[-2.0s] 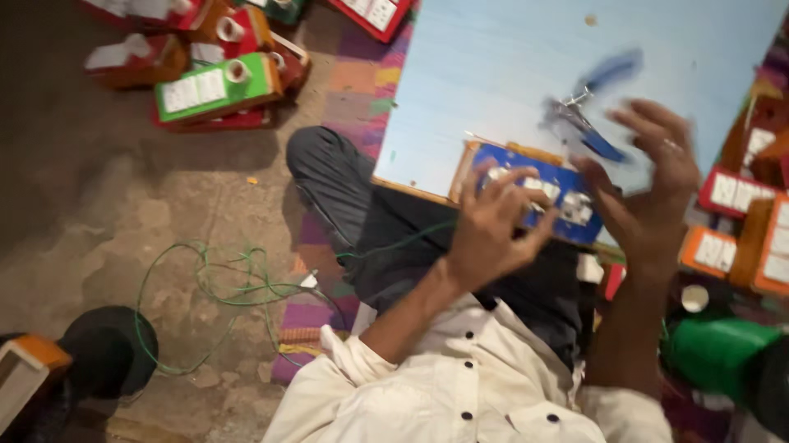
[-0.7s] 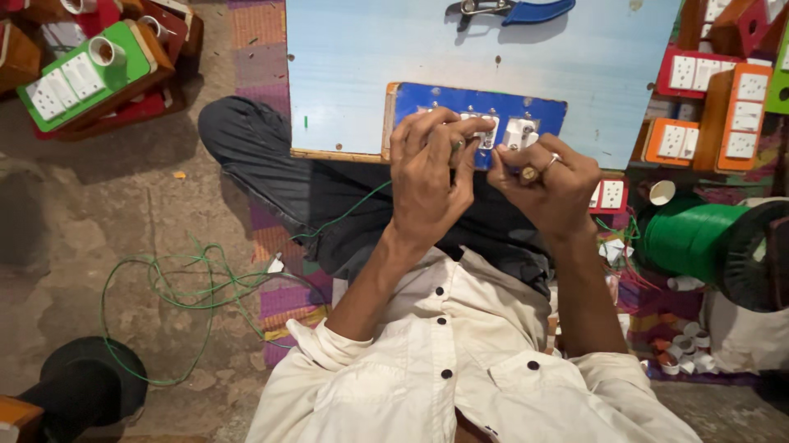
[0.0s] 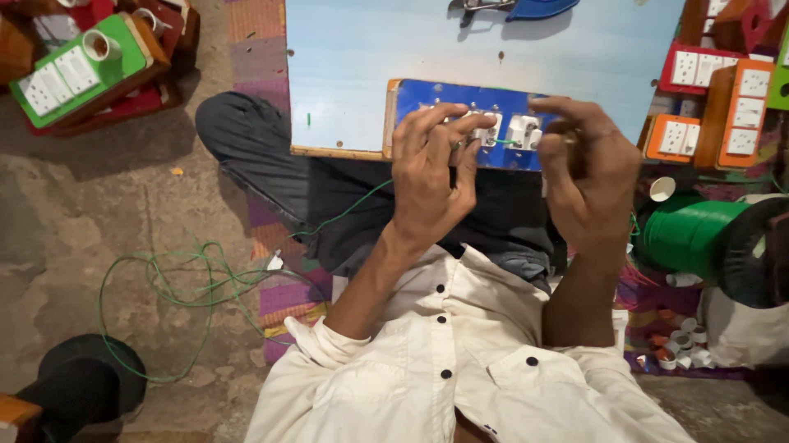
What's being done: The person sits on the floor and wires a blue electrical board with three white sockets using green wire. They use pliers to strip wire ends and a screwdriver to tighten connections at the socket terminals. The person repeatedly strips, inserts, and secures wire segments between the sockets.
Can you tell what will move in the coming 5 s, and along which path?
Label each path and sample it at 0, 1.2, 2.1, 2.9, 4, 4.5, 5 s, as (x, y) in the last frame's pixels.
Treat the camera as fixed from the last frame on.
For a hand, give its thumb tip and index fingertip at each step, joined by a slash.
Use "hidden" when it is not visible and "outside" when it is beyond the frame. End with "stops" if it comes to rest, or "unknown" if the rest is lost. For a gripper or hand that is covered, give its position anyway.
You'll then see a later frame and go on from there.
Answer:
blue board with white sockets: (478, 126) (522, 97) (515, 91) (378, 52) (491, 70) (496, 67) (517, 77)
long green wire: (200, 283) (204, 267) (233, 256) (256, 193) (256, 213) (257, 215) (240, 237)
left hand: (478, 141)/(479, 123) (532, 126)/(524, 112) (495, 156)/(445, 60) (442, 147)/(309, 24) (493, 127)/(408, 74) (502, 125)/(423, 61) (510, 134)/(460, 86)
right hand: (561, 137)/(551, 109) (612, 145)/(641, 114) outside/(762, 168) (526, 140)/(497, 138) (552, 145)/(506, 130) (544, 126)/(527, 117) (562, 120)/(565, 110)

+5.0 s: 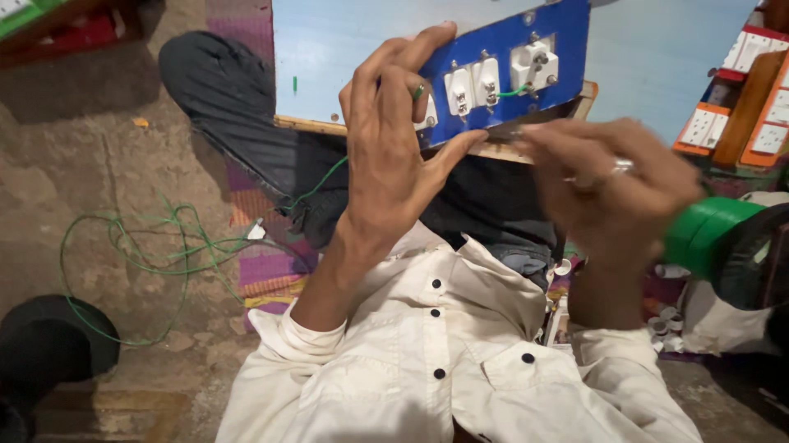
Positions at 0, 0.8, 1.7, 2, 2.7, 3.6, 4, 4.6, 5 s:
blue board with white sockets: (496, 79) (496, 67) (492, 55) (493, 58) (489, 58) (228, 8) (268, 12) outside (423, 25)
long green wire: (166, 249) (128, 265) (110, 267) (111, 264) (112, 268) (108, 267) (118, 261) (112, 272) (100, 282)
left hand: (483, 140)/(429, 86) (468, 120)/(439, 71) (472, 119)/(431, 65) (473, 116)/(430, 73) (473, 124)/(429, 63) (267, 65)/(201, 75) (289, 97)/(231, 100) (343, 86)/(268, 65) (428, 119)/(330, 51)
right hand: (538, 138)/(542, 130) (473, 115)/(488, 105) (471, 103)/(475, 90) (461, 95)/(481, 93) (444, 92)/(492, 87) (480, 106)/(472, 85) (459, 128)/(407, 109) (464, 110)/(433, 110) (476, 195)/(474, 175)

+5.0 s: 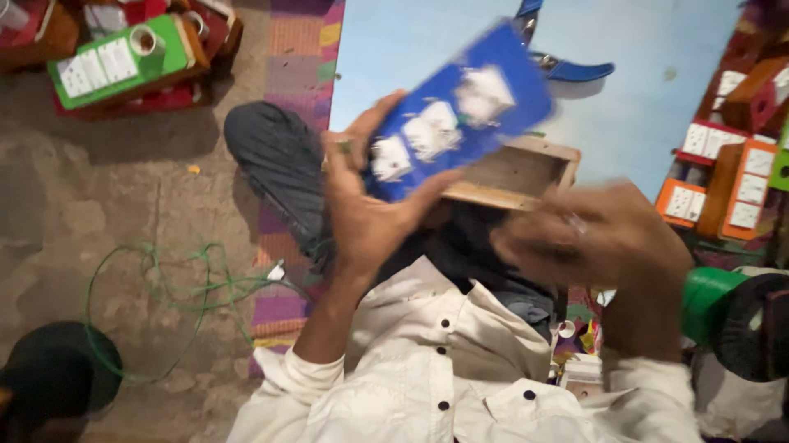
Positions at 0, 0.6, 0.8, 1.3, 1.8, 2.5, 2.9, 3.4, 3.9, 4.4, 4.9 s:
blue board with white sockets: (454, 116) (507, 168) (507, 165) (504, 164) (505, 164) (506, 164) (503, 162) (504, 159) (507, 167) stops
yellow-handled screwdriver: hidden hidden hidden hidden hidden hidden hidden hidden hidden (553, 215) (545, 199)
long green wire: (191, 285) (209, 273) (209, 273) (196, 274) (193, 273) (187, 274) (185, 277) (184, 277) (205, 272) (221, 267) (207, 269)
left hand: (454, 181)/(385, 129) (492, 219)/(487, 143) (488, 214)/(494, 129) (495, 210)/(501, 126) (483, 207)/(501, 124) (501, 204)/(504, 122) (510, 207)/(507, 122) (511, 207)/(508, 120) (505, 186)/(483, 173) (458, 211)/(454, 202) (462, 217)/(480, 177)
right hand: (491, 242)/(490, 226) (525, 186)/(532, 177) (500, 175)/(508, 168) (499, 176)/(502, 168) (506, 177)/(509, 165) (510, 180)/(515, 168) (515, 173)/(515, 162) (509, 180)/(517, 162) (674, 210)/(679, 190) (562, 262)/(605, 237) (551, 221)/(582, 215)

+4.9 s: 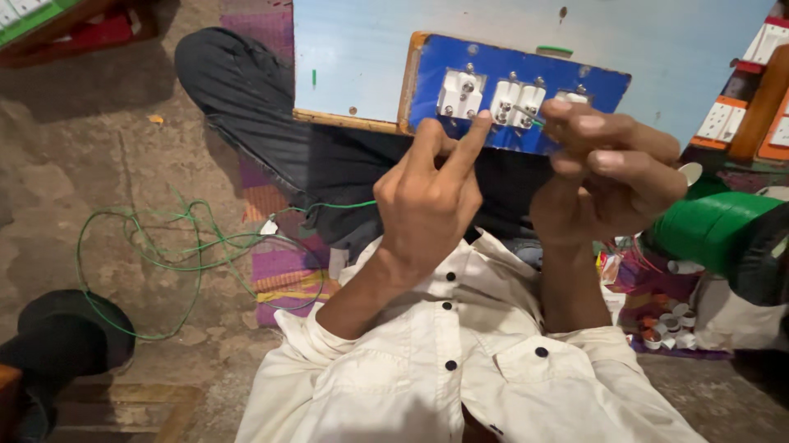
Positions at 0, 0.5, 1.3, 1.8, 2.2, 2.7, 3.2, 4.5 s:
yellow-handled screwdriver: (565, 135) (557, 135) (568, 148) (559, 135) (553, 139) (552, 136) (565, 147) (511, 37)
long green wire: (179, 244) (173, 247) (165, 254) (147, 262) (151, 259) (164, 255) (166, 252) (179, 251)
left hand: (464, 159)/(486, 112) (474, 147)/(493, 108) (516, 126)/(487, 82) (514, 117)/(485, 93) (513, 127)/(489, 105) (509, 128)/(485, 112) (506, 128)/(506, 95) (471, 142)/(516, 94)
right hand: (572, 165)/(611, 156) (568, 160)/(604, 154) (591, 167)/(639, 147) (640, 142)/(630, 113) (605, 143)/(609, 117) (557, 153)/(576, 135) (569, 158)/(596, 129) unknown

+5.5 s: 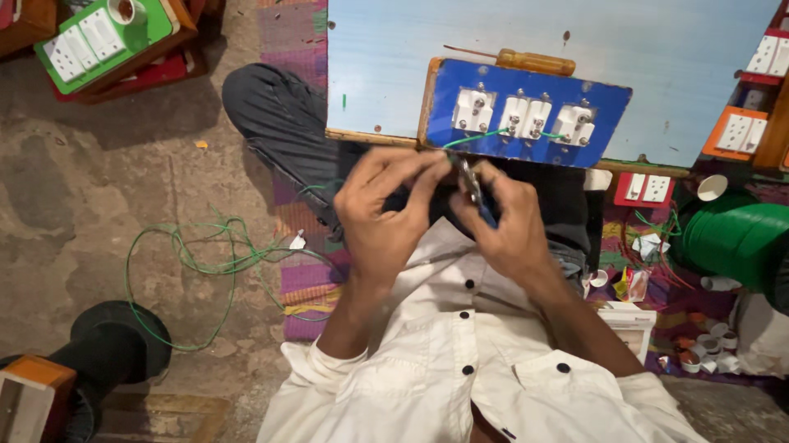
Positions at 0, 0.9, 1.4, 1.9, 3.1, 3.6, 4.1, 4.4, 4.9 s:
blue-handled pliers: (472, 191) (538, 173) (560, 162) (636, 29) hidden hidden hidden hidden hidden
yellow-handled screwdriver: (518, 60) (518, 60) (518, 60) (518, 60) (523, 184) (515, 181) (588, 126) (544, 144) hidden
long green wire: (216, 256) (223, 252) (222, 252) (223, 252) (222, 247) stops
left hand: (441, 164)/(434, 150) (483, 146)/(475, 147) (530, 170)/(507, 127) (490, 145)/(444, 135) (466, 138)/(422, 145) (462, 140)/(426, 144) (461, 133)/(452, 123) (465, 139)/(448, 133) (454, 130)/(445, 121)
right hand: (454, 203)/(457, 182) (521, 177)/(562, 145) (544, 173)/(572, 134) (585, 84)/(653, 8) (486, 144)/(500, 134) (484, 146)/(492, 137) (574, 142)/(645, 88) (556, 188)/(610, 155) (508, 166)/(495, 146)

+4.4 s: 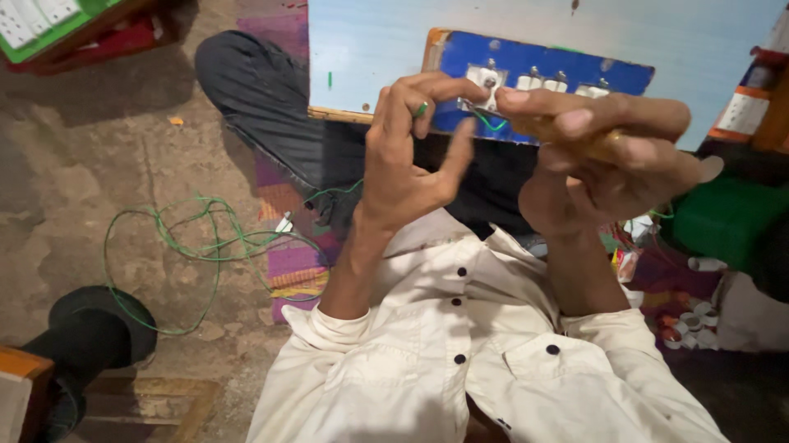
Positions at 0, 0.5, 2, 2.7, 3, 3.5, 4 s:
blue board with white sockets: (540, 89) (528, 93) (477, 81) (522, 87) (485, 84) (478, 79) (494, 89)
yellow-handled screwdriver: (549, 130) hidden (429, 148) (696, 145) (690, 144) (655, 133) (673, 139)
long green wire: (200, 239) (204, 234) hidden (437, 198) (424, 186) (378, 201) (318, 220)
left hand: (459, 119)/(442, 113) (447, 109)/(438, 99) (418, 111)/(379, 97) (591, 155)/(571, 137) (569, 121)/(575, 106) (533, 113)/(510, 118) (569, 128)/(528, 127)
right hand: (557, 176)/(620, 144) (508, 153)/(495, 131) (439, 156)/(458, 121) (690, 136)/(753, 119) (697, 122)/(739, 111) (646, 113)/(695, 100) (697, 175)/(724, 161)

